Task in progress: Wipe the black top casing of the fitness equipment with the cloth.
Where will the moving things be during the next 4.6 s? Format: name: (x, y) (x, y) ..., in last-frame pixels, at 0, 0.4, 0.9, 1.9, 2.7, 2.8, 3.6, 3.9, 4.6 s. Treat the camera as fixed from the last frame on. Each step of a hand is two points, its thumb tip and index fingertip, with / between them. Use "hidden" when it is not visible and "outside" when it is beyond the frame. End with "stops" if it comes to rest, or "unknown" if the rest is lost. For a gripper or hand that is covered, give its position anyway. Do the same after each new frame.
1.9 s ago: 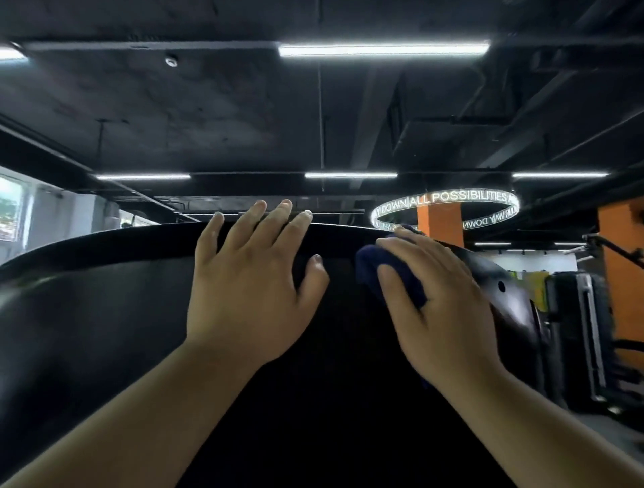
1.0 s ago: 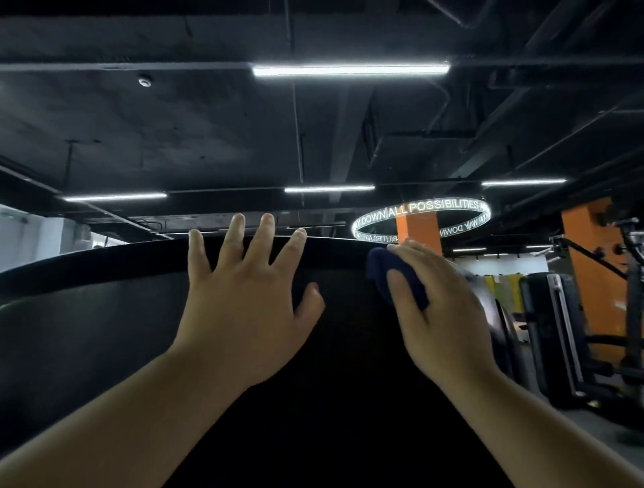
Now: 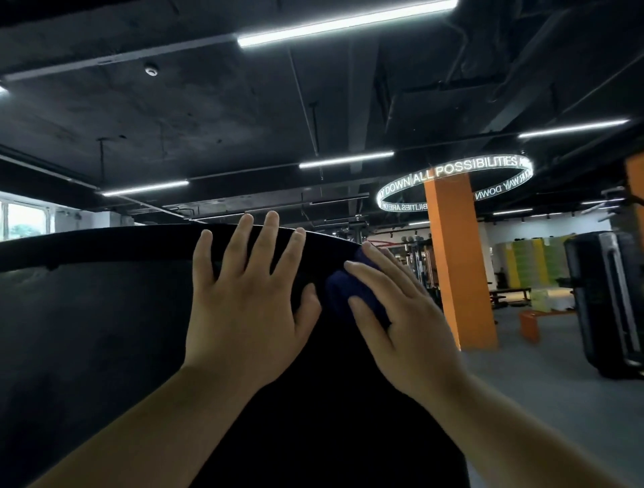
dark blue cloth: (352, 294) (371, 330) (388, 334) (412, 351) (441, 453) (432, 363) (446, 339) (406, 271) (437, 368)
left hand: (309, 288)/(288, 241) (314, 306)/(302, 250) (343, 323)/(331, 266) (377, 343)/(372, 294) (397, 364)/(387, 313) (403, 358)/(397, 307) (413, 352)/(405, 306) (413, 353)/(409, 305) (432, 367)/(422, 319)
right hand: (353, 295)/(346, 259) (374, 337)/(372, 296) (393, 339)/(379, 300) (422, 354)/(410, 315) (445, 458)/(429, 424) (440, 363)/(426, 324) (453, 349)/(436, 313) (414, 273)/(400, 261) (443, 382)/(432, 340)

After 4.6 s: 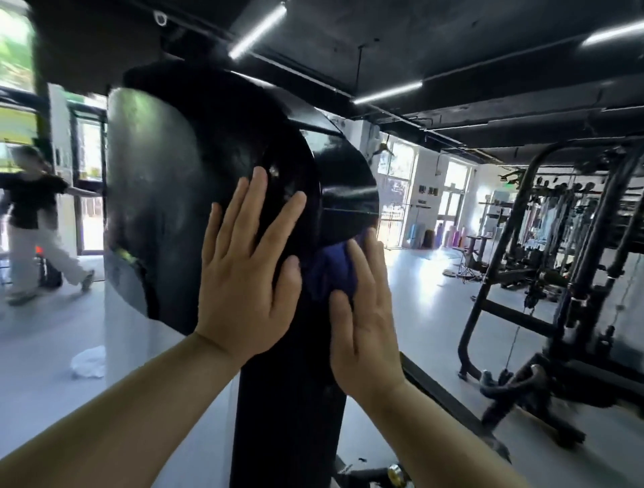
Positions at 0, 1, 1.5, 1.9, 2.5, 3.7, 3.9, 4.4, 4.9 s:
dark blue cloth: (332, 270) (371, 213) (377, 171) (378, 180) (375, 183) (364, 169) (361, 253) (363, 211) (361, 259)
left hand: (289, 250)/(291, 187) (286, 257)/(289, 190) (331, 203)/(323, 140) (327, 204)/(317, 145) (324, 212)/(322, 154) (349, 208)/(338, 153) (350, 209)/(338, 155) (357, 194)/(344, 144) (338, 215)/(328, 159)
right hand: (334, 289)/(348, 237) (368, 228)/(377, 191) (385, 173)/(365, 154) (381, 188)/(365, 162) (379, 210)/(370, 177) (378, 181)/(364, 148) (358, 287)/(365, 245) (367, 237)/(361, 202) (361, 287)/(360, 247)

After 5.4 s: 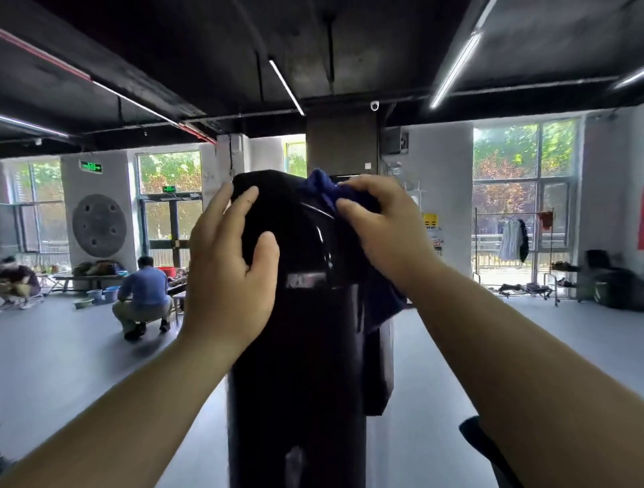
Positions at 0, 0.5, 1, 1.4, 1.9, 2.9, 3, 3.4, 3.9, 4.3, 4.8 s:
dark blue cloth: (342, 201) (305, 185) (377, 242) (392, 324) (392, 380) (427, 390) (435, 386) (389, 264) hidden hidden hidden
left hand: (263, 227)/(256, 186) (268, 223)/(267, 186) (311, 286)/(310, 226) (332, 310)/(347, 262) (386, 403)/(375, 331) (434, 403)/(441, 352) (464, 437)/(456, 338) (394, 344)/(395, 304) (417, 352)/(392, 319) (413, 336)/(395, 312) (408, 368)/(398, 351)
right hand: (339, 202)/(333, 190) (304, 181)/(286, 169) (381, 255)/(380, 222) (384, 353)/(394, 308) (419, 375)/(383, 345) (422, 402)/(414, 378) (429, 409)/(421, 389) (397, 415)/(387, 381) (398, 418)/(389, 382) (395, 423)/(389, 381) (385, 442)/(395, 387)

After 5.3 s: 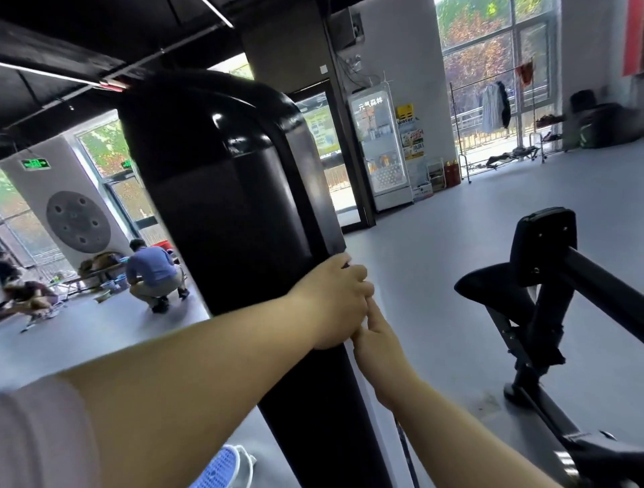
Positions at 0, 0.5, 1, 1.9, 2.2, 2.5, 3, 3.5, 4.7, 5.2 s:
dark blue cloth: hidden hidden hidden (280, 279) (279, 296) (204, 212) (208, 258) (229, 274) (202, 331) (215, 363)
left hand: (353, 309)/(351, 301) (350, 314)/(354, 309) (331, 277)/(332, 281) (277, 311)/(294, 305) (275, 330)/(288, 316) (218, 238)/(232, 221) (220, 273)/(215, 238) (245, 279)/(229, 247) (190, 329)/(196, 308) (204, 373)/(210, 344)
right hand: (346, 311)/(351, 275) (358, 324)/(359, 303) (353, 287)/(348, 267) (328, 249)/(328, 226) (323, 252)/(319, 234) (308, 249)/(302, 226) (239, 230)/(223, 166) (231, 208)/(191, 178) (154, 235)/(159, 224) (176, 274)/(180, 264)

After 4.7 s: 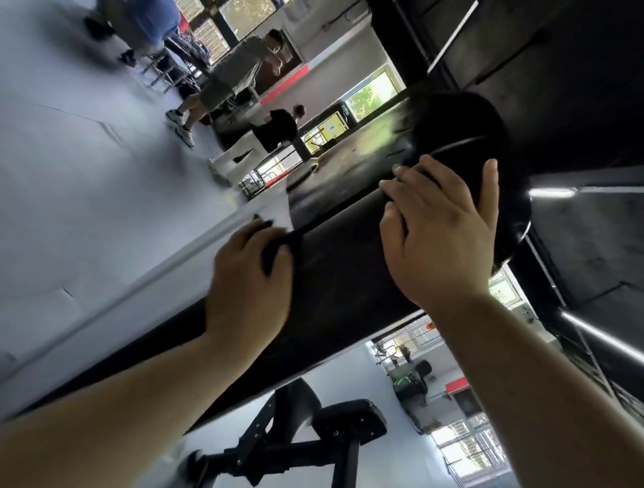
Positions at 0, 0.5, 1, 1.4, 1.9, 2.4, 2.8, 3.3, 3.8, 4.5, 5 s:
dark blue cloth: (274, 247) (237, 270) (260, 263) (217, 284) (196, 290) (185, 295) (307, 266) (311, 340) (356, 396) (346, 369) (343, 362)
left hand: (282, 243)/(286, 224) (233, 272)/(245, 247) (260, 262)/(263, 232) (217, 283)/(228, 264) (200, 288)/(212, 268) (184, 296)/(185, 275) (306, 321)/(329, 273) (295, 359)/(335, 355) (422, 337)/(405, 346) (403, 332)/(367, 333) (352, 304)/(386, 323)
right hand: (397, 197)/(390, 182) (349, 219)/(344, 206) (344, 221)/(339, 209) (340, 225)/(336, 211) (310, 234)/(314, 226) (307, 249)/(308, 233) (375, 298)/(370, 247) (395, 346)/(415, 301) (394, 376)/(394, 345) (364, 363)/(359, 350) (418, 355)/(359, 304)

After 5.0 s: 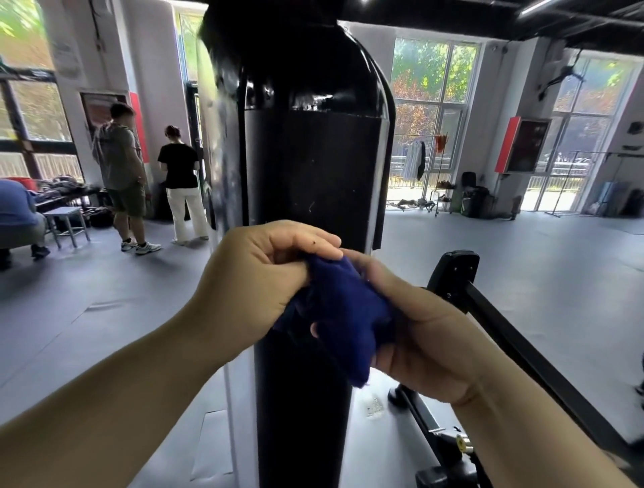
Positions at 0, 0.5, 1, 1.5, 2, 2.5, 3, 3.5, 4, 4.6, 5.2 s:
dark blue cloth: (344, 312) (352, 161) (329, 161) (296, 186) (269, 197) (263, 211) (292, 257) (323, 302) (357, 326) (360, 307) (356, 298)
left hand: (316, 266)/(340, 260) (234, 164)/(248, 117) (238, 214)/(241, 169) (226, 255)/(219, 213) (220, 282)/(220, 248) (220, 304)/(221, 269) (220, 312)/(219, 284) (260, 280)/(247, 245) (277, 293)/(243, 254) (285, 317)/(252, 277) (291, 341)/(263, 303)
right hand: (371, 263)/(320, 259) (344, 194)/(345, 134) (306, 191)/(308, 130) (260, 226)/(259, 204) (239, 238)/(248, 221) (246, 249)/(251, 222) (276, 286)/(266, 258) (308, 332)/(300, 295) (338, 345)/(367, 299) (346, 314)/(367, 279) (341, 313)/(367, 269)

